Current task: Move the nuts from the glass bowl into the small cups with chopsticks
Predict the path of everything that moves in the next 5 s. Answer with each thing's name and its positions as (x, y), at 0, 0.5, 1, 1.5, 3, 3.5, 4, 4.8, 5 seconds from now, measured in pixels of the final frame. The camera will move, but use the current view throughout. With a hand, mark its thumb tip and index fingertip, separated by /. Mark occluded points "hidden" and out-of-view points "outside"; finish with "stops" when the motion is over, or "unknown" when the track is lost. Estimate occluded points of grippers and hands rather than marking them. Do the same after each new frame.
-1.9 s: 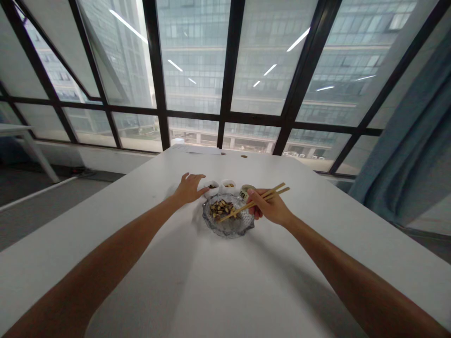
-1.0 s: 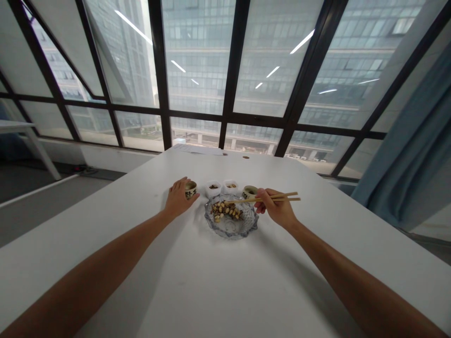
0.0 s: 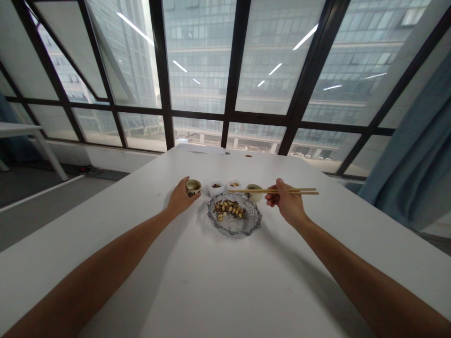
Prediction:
pair of wooden chopsticks: (273, 191) (277, 190) (232, 182) (255, 203) (282, 181) (273, 186) (265, 186) (276, 203) (274, 215)
left hand: (198, 193)/(189, 178) (199, 196)/(193, 178) (201, 197)/(193, 178) (201, 195)/(193, 178) (210, 187)/(204, 172) (215, 193)/(216, 173) (216, 191)/(214, 175) (198, 192)/(185, 179) (198, 194)/(185, 181)
right hand: (278, 176)/(270, 189) (279, 176)/(271, 189) (229, 171)/(227, 183) (247, 192)/(249, 207) (284, 167)/(274, 180) (274, 173)/(265, 185) (262, 172)/(255, 186) (277, 190)/(269, 201) (283, 202)/(273, 213)

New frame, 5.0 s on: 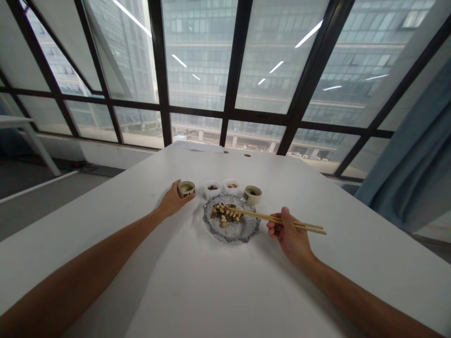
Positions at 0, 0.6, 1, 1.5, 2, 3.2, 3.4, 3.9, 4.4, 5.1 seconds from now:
pair of wooden chopsticks: (273, 219) (279, 222) (276, 240) (275, 245) (281, 220) (278, 226) (279, 217) (256, 182) (274, 207) (266, 214)
left hand: (194, 194)/(181, 180) (193, 198)/(184, 185) (192, 200)/(183, 184) (190, 203)/(186, 184) (192, 201)/(183, 183) (192, 196)/(180, 185) stops
right hand: (283, 206)/(272, 216) (285, 215)/(273, 220) (272, 242)/(263, 238) (275, 256)/(262, 242) (291, 211)/(276, 217) (283, 217)/(271, 223) (283, 205)/(270, 212) (254, 172)/(249, 182) (263, 197)/(263, 211) (255, 210)/(256, 219)

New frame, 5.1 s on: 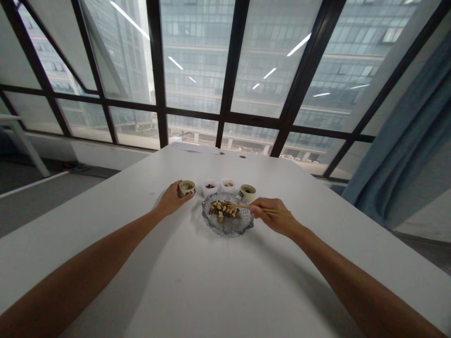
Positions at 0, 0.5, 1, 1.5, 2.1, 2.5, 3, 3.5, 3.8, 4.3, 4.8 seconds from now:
pair of wooden chopsticks: (259, 209) (267, 206) (270, 218) (267, 216) (266, 218) (265, 216) (266, 214) (267, 216) (268, 216) (244, 184) (259, 202)
left hand: (192, 195)/(183, 182) (192, 195)/(182, 182) (193, 197)/(184, 182) (192, 198)/(184, 184) (188, 204)/(185, 186) (191, 199)/(183, 186) (190, 197)/(181, 185) unknown
right hand: (249, 206)/(250, 215) (270, 193)/(262, 204) (279, 208)/(269, 217) (277, 205)/(266, 214) (275, 203)/(265, 216) (278, 201)/(267, 214) (276, 202)/(266, 214) (276, 203)/(267, 214) (279, 203)/(267, 214) (246, 174)/(240, 186) (250, 192)/(251, 207)

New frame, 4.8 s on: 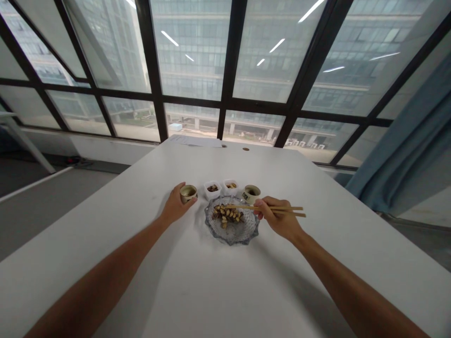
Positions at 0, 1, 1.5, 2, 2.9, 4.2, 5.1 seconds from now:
pair of wooden chopsticks: (265, 208) (254, 213) (252, 217) (251, 217) (279, 236) (266, 219) (269, 215)
green ceramic cup with black markings: (188, 194) (187, 196) (186, 200) (186, 199) (188, 205) (189, 203) (191, 202)
right hand: (255, 199)/(256, 212) (241, 212)/(245, 219) (244, 212)/(248, 220) (242, 215)/(246, 225) (274, 224)/(266, 229) (253, 209)/(258, 220) (251, 211)/(258, 222)

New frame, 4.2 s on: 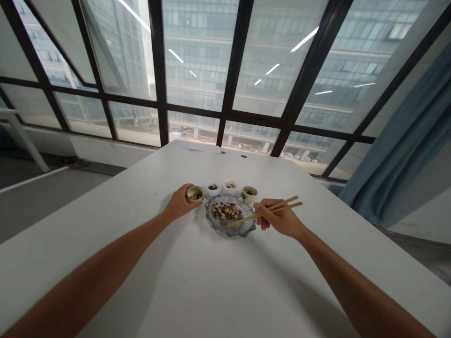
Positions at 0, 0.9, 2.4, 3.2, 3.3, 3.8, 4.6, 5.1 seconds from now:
pair of wooden chopsticks: (264, 213) (266, 210) (274, 220) (275, 217) (275, 215) (278, 206) (261, 215) (266, 204)
left hand: (201, 201)/(194, 187) (201, 198)/(194, 186) (199, 200)/(193, 185) (201, 190)/(195, 175) (210, 190)/(207, 176) (215, 193)/(214, 175) (215, 189)/(212, 181) (207, 201)/(198, 206)
right hand: (252, 202)/(256, 215) (250, 206)/(256, 218) (274, 208)/(267, 216) (281, 207)/(271, 213) (281, 207)/(270, 213) (285, 197)/(273, 203) (250, 203)/(252, 218) (256, 195)/(256, 205)

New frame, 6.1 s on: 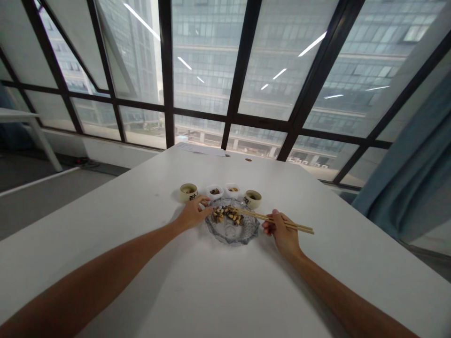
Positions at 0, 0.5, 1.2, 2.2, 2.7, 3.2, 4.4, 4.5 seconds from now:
pair of wooden chopsticks: (271, 220) (271, 240) (273, 222) (272, 221) (253, 206) (271, 212) (251, 214) (248, 216)
left hand: (212, 208)/(210, 202) (206, 207)/(209, 201) (193, 194)/(187, 178) (213, 192)/(210, 177) (216, 195)/(216, 180) (215, 192)/(214, 185) (201, 195)/(204, 195) (201, 196)/(204, 195)
right hand: (274, 207)/(268, 216) (255, 231)/(254, 235) (274, 212)/(267, 220) (276, 211)/(266, 218) (249, 201)/(245, 205) (263, 200)/(260, 214) (236, 210)/(242, 219) (234, 212)/(240, 220)

